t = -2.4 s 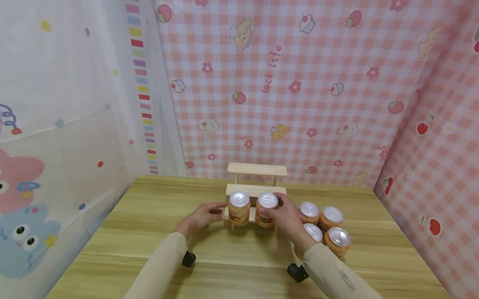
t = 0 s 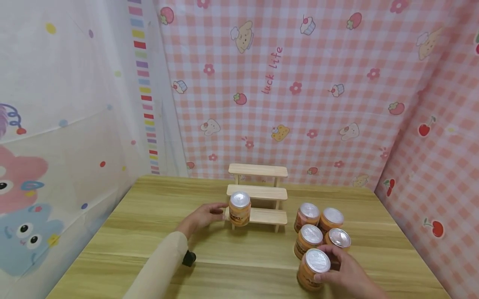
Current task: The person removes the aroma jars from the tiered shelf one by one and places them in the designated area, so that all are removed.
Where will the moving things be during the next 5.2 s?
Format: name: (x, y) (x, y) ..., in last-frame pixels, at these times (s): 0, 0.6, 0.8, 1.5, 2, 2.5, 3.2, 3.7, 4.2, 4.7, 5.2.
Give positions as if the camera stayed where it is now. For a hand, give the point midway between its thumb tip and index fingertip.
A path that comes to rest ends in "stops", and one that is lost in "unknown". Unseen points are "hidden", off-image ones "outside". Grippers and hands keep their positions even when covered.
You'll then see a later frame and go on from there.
orange aroma jar with silver lid: (239, 209) (239, 209) (239, 209) (239, 209) (239, 209) (240, 207) (240, 208) (246, 195) (267, 186) (296, 187) (326, 205)
right hand: (311, 257) (311, 255) (313, 251) (280, 210) (249, 197) (240, 198) (238, 199) (243, 185) (265, 177) (293, 178) (323, 193)

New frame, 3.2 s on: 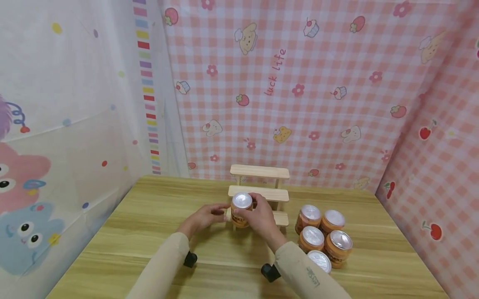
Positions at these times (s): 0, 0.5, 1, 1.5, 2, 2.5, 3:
orange aroma jar with silver lid: (242, 209) (248, 196) (269, 187) (298, 189) (328, 207) (349, 228) (355, 251)
right hand: (239, 200) (246, 187) (268, 178) (296, 179) (325, 195) (346, 218) (353, 239)

